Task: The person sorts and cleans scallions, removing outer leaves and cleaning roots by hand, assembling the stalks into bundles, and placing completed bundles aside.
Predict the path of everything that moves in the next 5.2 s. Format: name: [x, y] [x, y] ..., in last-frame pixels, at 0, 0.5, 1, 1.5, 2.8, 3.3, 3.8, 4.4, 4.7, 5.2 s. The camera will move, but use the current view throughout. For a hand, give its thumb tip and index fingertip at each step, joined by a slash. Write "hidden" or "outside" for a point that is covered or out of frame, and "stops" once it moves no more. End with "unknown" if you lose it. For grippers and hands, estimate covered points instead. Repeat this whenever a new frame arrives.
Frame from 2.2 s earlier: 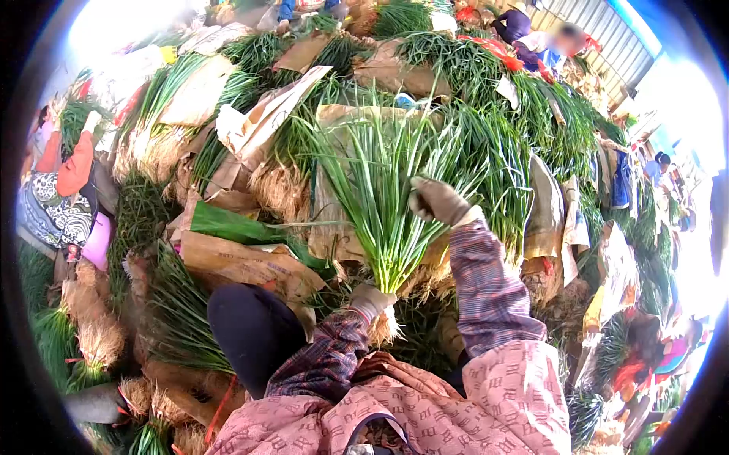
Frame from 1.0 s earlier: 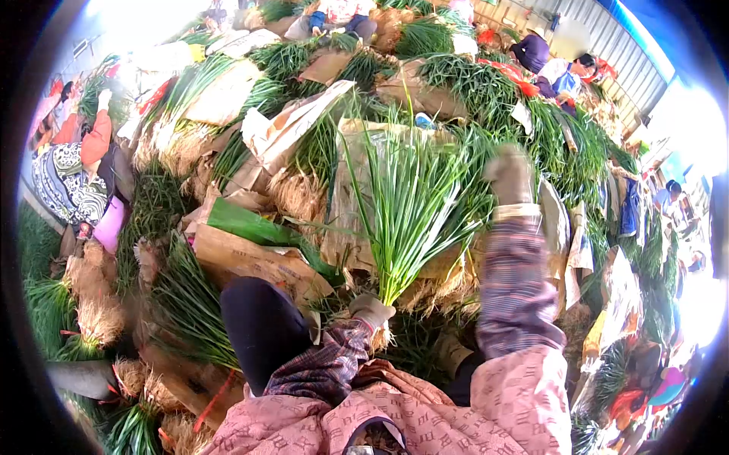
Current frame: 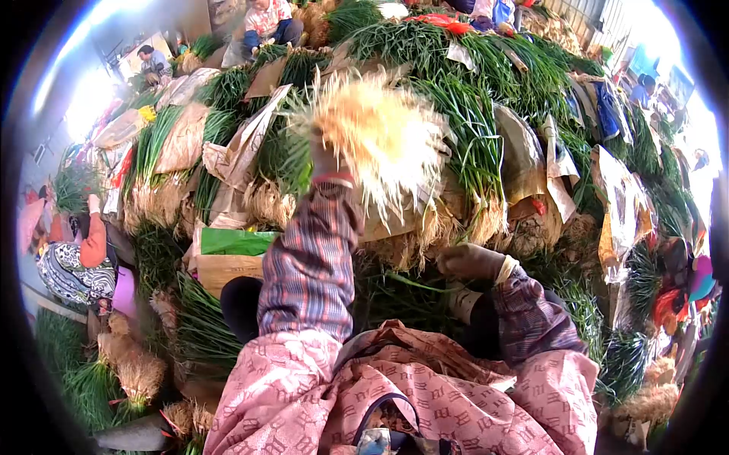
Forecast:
thick scallion bundle: [370, 136] [257, 73] [126, 325] [223, 353] [221, 324] stops
small fanned scallion bunch: hidden hidden hidden hidden [417, 167] [409, 173] [400, 173] [402, 178] [355, 173] [377, 181]
left hand: [340, 99]/[355, 92] [317, 59]/[334, 53] [132, 318]/[135, 309] [252, 359]/[256, 356] [413, 193]/[423, 202] [395, 213]/[397, 215] [389, 210]/[394, 217] [389, 214]/[388, 219] [359, 193]/[362, 199] [381, 199]/[387, 200]
right hand: [446, 267]/[441, 268] [351, 126]/[345, 122] [434, 224]/[431, 228] [407, 225]/[407, 228] [410, 201]/[407, 203] [418, 172]/[417, 178] [415, 188]/[416, 203] [410, 169]/[411, 184] [435, 228]/[436, 237] [390, 184]/[393, 186]

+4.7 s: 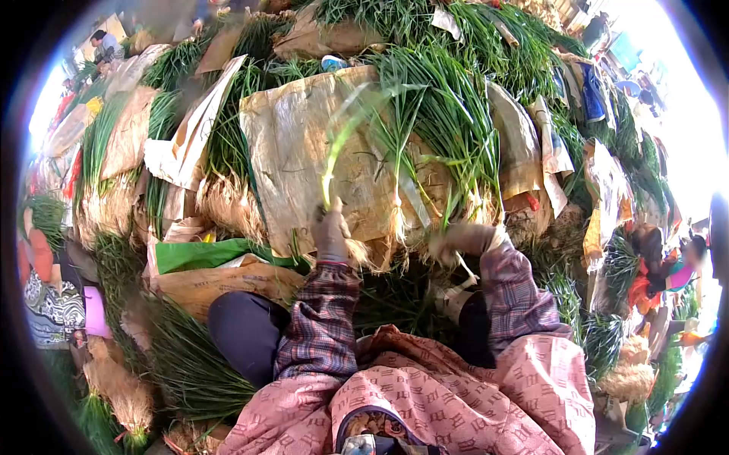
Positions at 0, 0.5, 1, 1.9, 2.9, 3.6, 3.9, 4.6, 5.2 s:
small fanned scallion bunch: [329, 176] [357, 183] [356, 179] [338, 190] [374, 187] [360, 191] [339, 188] [277, 178] [301, 207]
loose heap of uncleaned scallions: [461, 136] [461, 136] [461, 136] [461, 136] [461, 136] [469, 136] [458, 133] [418, 147] [418, 147]
left hand: [336, 202]/[339, 209] [364, 208]/[370, 205] [363, 219]/[367, 223] [382, 222]/[388, 222] [378, 224]/[388, 224] [376, 225]/[381, 226] [364, 213]/[368, 223] [310, 204]/[314, 207] [336, 241]/[333, 234]
right hand: [432, 245]/[432, 254] [373, 187]/[376, 187] [369, 181]/[378, 183] [386, 201]/[388, 202] [413, 175]/[392, 191] [467, 196]/[476, 181] [485, 171]/[496, 162] [503, 154]/[505, 159] [345, 235]/[347, 234]

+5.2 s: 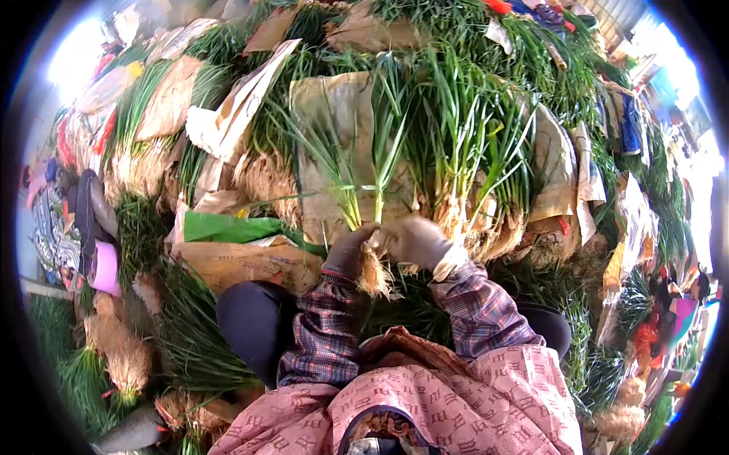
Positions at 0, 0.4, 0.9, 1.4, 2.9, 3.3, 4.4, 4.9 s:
small fanned scallion bunch: [346, 193] [351, 198] [359, 185] [345, 185] [354, 185] [350, 173] [338, 178] [338, 186]
left hand: [377, 232]/[374, 224] [357, 222]/[371, 231] [378, 227]/[376, 233] [350, 226]/[346, 220] [379, 216]/[381, 211] [371, 218]/[371, 215] [354, 214]/[359, 211] [355, 221]/[356, 221]
right hand: [389, 227]/[390, 226] [379, 179]/[368, 177] [388, 179]/[384, 180] [441, 220]/[440, 234] [378, 174]/[375, 162] [381, 100]/[383, 92] [412, 143]/[405, 149] [389, 175]/[386, 186]

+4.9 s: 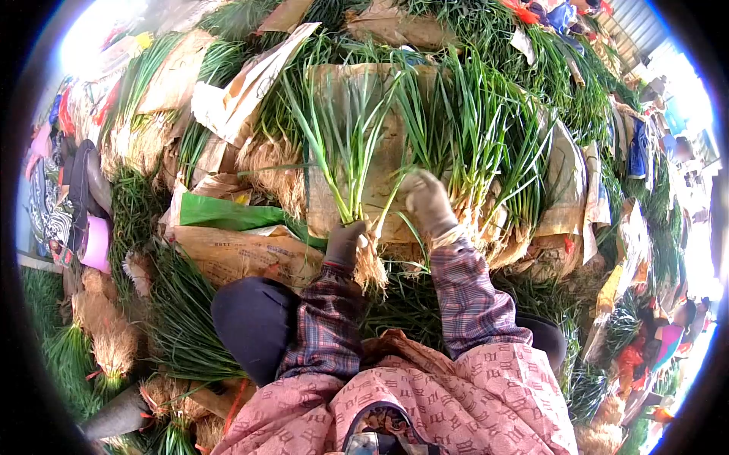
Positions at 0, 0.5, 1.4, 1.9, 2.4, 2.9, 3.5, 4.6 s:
small fanned scallion bunch: [351, 182] [365, 176] [366, 170] [387, 170] [360, 171] [364, 185] [358, 176] [373, 184]
left hand: [366, 221]/[366, 220] [382, 223]/[389, 228] [388, 247]/[402, 241] [384, 226]/[400, 235] [388, 207]/[391, 214] [397, 216]/[407, 217] [382, 229]/[389, 221] [395, 217]/[407, 217]
right hand: [408, 177]/[402, 188] [439, 165]/[429, 165] [395, 112]/[366, 120] [460, 139]/[455, 133] [430, 199]/[444, 203] [415, 178]/[417, 180] [449, 181]/[443, 189] [402, 184]/[397, 193]

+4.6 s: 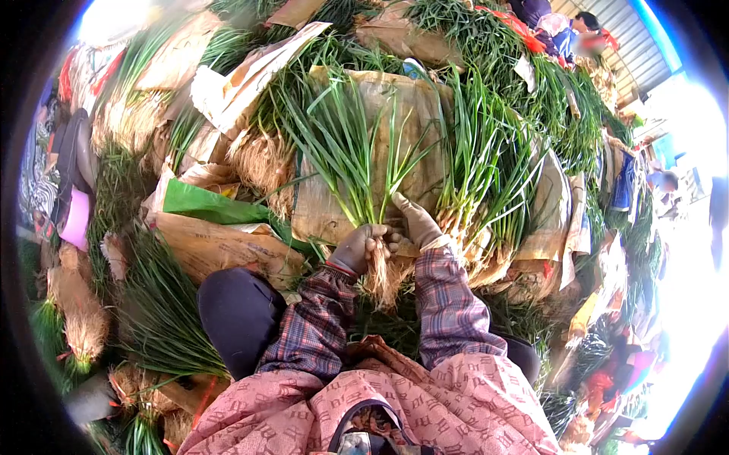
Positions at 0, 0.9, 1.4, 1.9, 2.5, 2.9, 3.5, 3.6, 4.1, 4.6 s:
small fanned scallion bunch: [364, 193] [374, 186] [381, 192] [380, 191] [383, 191] [373, 188] [350, 173] [348, 165] [366, 178] [367, 194]
left hand: [383, 228]/[396, 230] [395, 224]/[403, 222] [399, 230]/[410, 238] [384, 223]/[407, 214] [385, 219]/[408, 208] [379, 222]/[373, 241] [356, 217]/[373, 208] [354, 209]/[380, 192] [391, 219]/[398, 217] [381, 229]/[390, 231]
right hand: [394, 196]/[387, 205] [453, 222]/[469, 229] [440, 215]/[423, 230] [424, 196]/[419, 196] [410, 220]/[410, 194] [476, 200]/[466, 200] [474, 194]/[470, 194] [434, 261]/[428, 256] [445, 196]/[452, 199] [424, 182]/[409, 190]

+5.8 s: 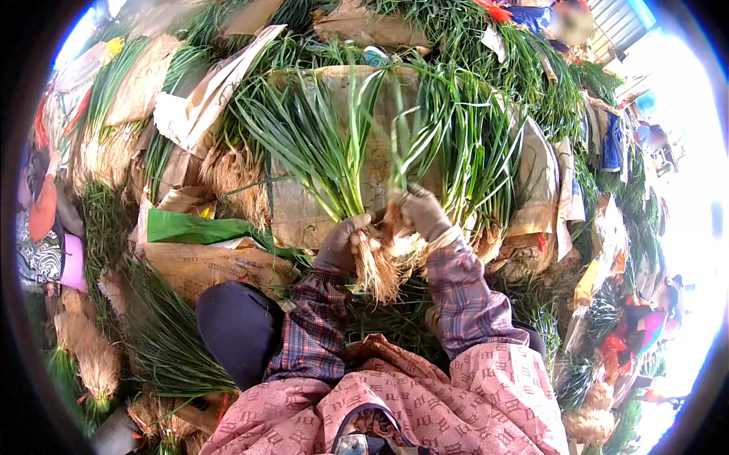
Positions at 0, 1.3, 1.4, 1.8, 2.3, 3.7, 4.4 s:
small fanned scallion bunch: [339, 182] [347, 183] [346, 183] [362, 181] [351, 180] [342, 177] [359, 191]
left hand: [366, 214]/[377, 217] [368, 228]/[370, 233] [371, 238]/[370, 233] [378, 226]/[382, 230] [365, 236]/[368, 240] [367, 228]/[373, 225] [380, 231]/[390, 241]
right hand: [395, 191]/[391, 192] [406, 168]/[403, 168] [406, 176]/[403, 174] [428, 180]/[416, 177] [450, 161]/[446, 163] [429, 246]/[434, 254] [408, 198]/[413, 200]

